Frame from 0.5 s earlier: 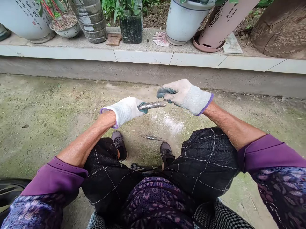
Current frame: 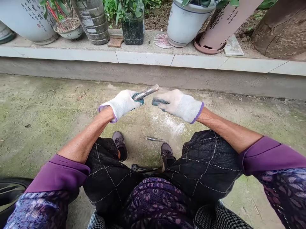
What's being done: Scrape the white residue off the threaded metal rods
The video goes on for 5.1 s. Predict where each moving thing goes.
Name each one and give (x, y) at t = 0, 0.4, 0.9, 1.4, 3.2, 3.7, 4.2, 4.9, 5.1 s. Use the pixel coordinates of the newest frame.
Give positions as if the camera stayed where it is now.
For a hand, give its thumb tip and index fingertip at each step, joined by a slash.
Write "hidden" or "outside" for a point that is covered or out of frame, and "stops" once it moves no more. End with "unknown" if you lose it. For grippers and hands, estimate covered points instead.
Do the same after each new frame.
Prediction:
threaded metal rod: (135, 98) (140, 107) (134, 97) (141, 107) hidden (139, 102) (140, 105) (142, 108) (143, 108)
left hand: (142, 104)/(139, 105) (145, 113)/(142, 115) (140, 103)/(139, 104) (146, 113)/(144, 114) unknown
right hand: (158, 105)/(156, 108) (162, 99)/(160, 103) (158, 107)/(158, 112) (162, 96)/(159, 101) (161, 97)/(158, 100) (157, 110)/(159, 113) (160, 101)/(156, 104) (162, 102)/(161, 105) (163, 100)/(159, 103)

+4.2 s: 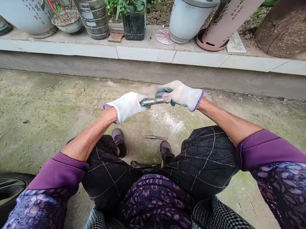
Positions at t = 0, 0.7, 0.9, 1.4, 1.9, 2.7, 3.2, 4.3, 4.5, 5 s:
threaded metal rod: (140, 101) (142, 105) (143, 104) (140, 97) (143, 105) (142, 104) (140, 95) (139, 94) (138, 98) (142, 98)
right hand: (160, 97)/(157, 100) (163, 98)/(162, 101) (164, 97)/(159, 100) (158, 106)/(157, 108) (163, 96)/(159, 100) (161, 99)/(160, 102) (158, 103)/(154, 105) (156, 105)/(152, 107) (157, 102)/(154, 106) (157, 98)/(155, 100)

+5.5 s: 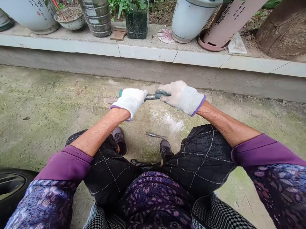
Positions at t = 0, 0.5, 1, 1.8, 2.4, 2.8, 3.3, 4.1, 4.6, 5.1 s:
threaded metal rod: (142, 97) (145, 100) (141, 97) (140, 90) (144, 98) (138, 95) (144, 99) (141, 101) (147, 96) (141, 95)
left hand: (142, 99)/(142, 98) (150, 103)/(148, 102) (142, 97)/(141, 97) (143, 94)/(141, 94) (147, 101)/(147, 100) (139, 97)/(138, 96) (147, 102)/(147, 101) (139, 102)/(139, 102) (148, 102)/(147, 97) (150, 104)/(146, 105)
right hand: (159, 98)/(158, 99) (158, 93)/(157, 96) (157, 102)/(156, 105) (152, 102)/(152, 102) (156, 95)/(155, 96) (154, 105)/(152, 107) (156, 97)/(155, 98) (155, 102)/(154, 104) (158, 99)/(156, 97) (160, 93)/(159, 89)

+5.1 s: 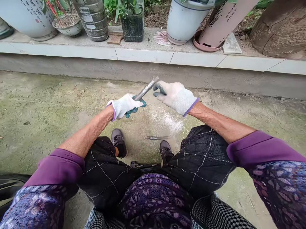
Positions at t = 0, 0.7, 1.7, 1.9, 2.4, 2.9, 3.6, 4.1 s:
threaded metal rod: (138, 97) (144, 97) (137, 92) (139, 101) (145, 102) (140, 102) (140, 91) (144, 104)
left hand: (147, 106)/(144, 107) (142, 101)/(141, 99) (138, 97)/(137, 96) (137, 104)/(136, 103) (148, 111)/(147, 109) (134, 104)/(135, 104) (137, 96)/(137, 93) (136, 105)/(141, 105)
right hand: (156, 95)/(155, 91) (159, 93)/(158, 95) (160, 101)/(156, 103) (157, 102)/(155, 105) (159, 97)/(156, 100) (157, 102)/(154, 104) (158, 104)/(155, 106) (162, 99)/(158, 101)

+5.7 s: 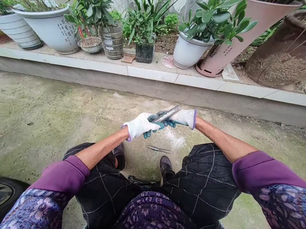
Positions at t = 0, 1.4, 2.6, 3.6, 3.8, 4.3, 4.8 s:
threaded metal rod: (157, 120) (143, 113) (152, 117) (144, 111) (144, 115) (151, 119) (146, 117)
left hand: (164, 128)/(161, 127) (143, 117)/(140, 115) (155, 126)/(151, 126) (147, 117)/(146, 116) (145, 118)/(143, 117) (153, 127)/(151, 126) (145, 121)/(143, 120)
right hand: (157, 119)/(162, 123) (159, 117)/(157, 120) (164, 114)/(160, 116) (158, 118)/(154, 120) (158, 121)/(155, 123) (162, 116)/(159, 118) (160, 113)/(158, 115)

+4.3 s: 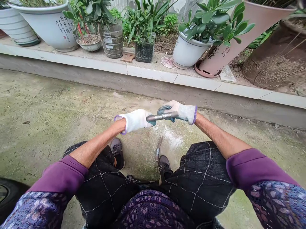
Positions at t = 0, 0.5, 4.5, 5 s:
threaded metal rod: (151, 118) (145, 117) hidden (143, 119)
threaded metal rod: (158, 148) (161, 146) (146, 132) (145, 136)
left hand: (152, 126)/(150, 125) (145, 120)/(142, 120) unknown
right hand: (162, 115)/(158, 117) (159, 112)/(157, 115) (156, 117)/(154, 120) (156, 115)/(154, 118)

